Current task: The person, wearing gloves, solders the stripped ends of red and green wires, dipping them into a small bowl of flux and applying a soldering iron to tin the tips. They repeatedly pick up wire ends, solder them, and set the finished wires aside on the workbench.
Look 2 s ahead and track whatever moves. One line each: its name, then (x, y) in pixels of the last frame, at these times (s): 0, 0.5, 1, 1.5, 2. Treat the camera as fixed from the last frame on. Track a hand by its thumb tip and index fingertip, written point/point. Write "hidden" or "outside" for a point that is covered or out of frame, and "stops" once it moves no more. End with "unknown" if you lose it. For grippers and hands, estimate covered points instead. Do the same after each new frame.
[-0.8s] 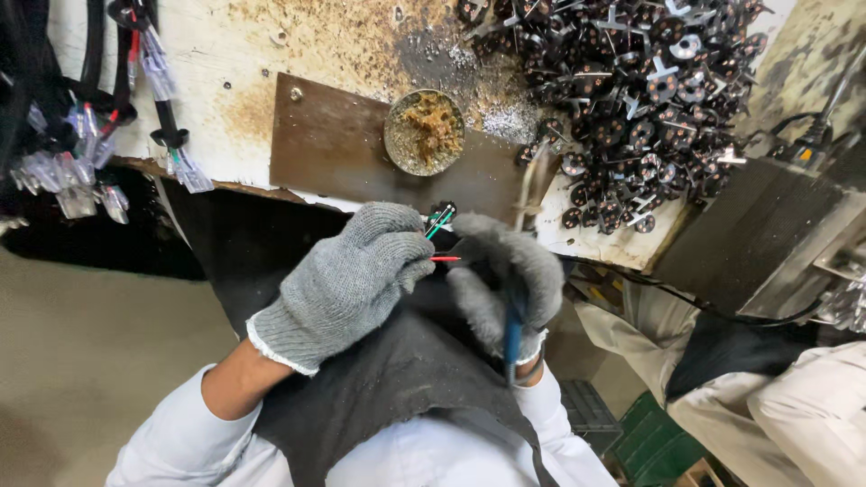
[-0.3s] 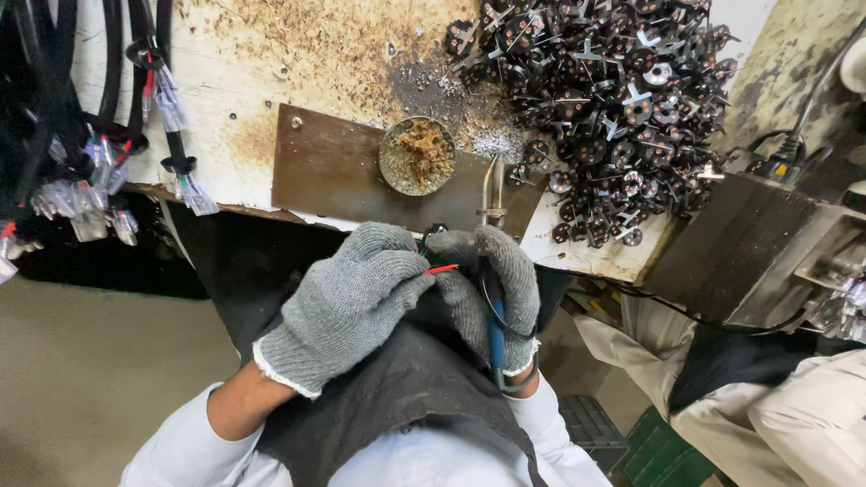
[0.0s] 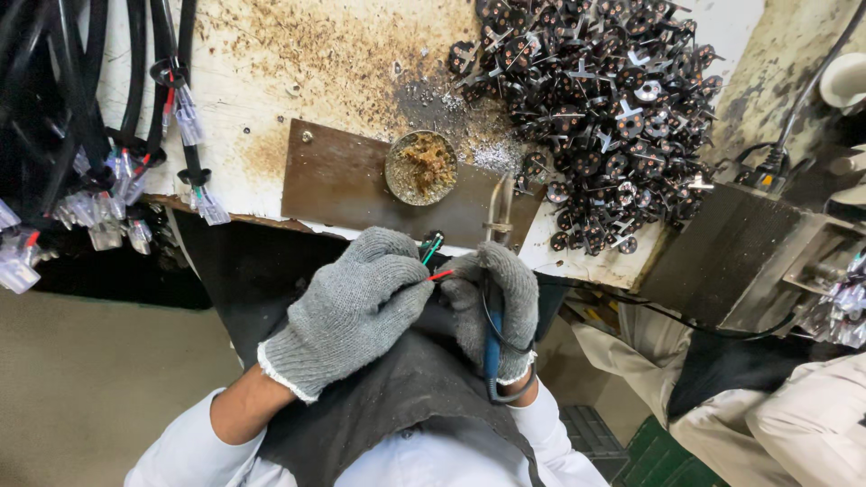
blue-handled soldering iron: (492, 281) (506, 260) (532, 254) (505, 264) (456, 257)
cable with red and green wires: (429, 266) (441, 270) (427, 247) (414, 222) (411, 220)
left hand: (424, 294)/(422, 271) (432, 288)/(429, 269) (422, 254)/(411, 247) (423, 226)/(408, 228) (401, 224)/(391, 223)
right hand: (450, 280)/(484, 252) (465, 263)/(514, 219) (499, 256)/(532, 232) (464, 244)/(487, 237) (404, 246)/(447, 235)

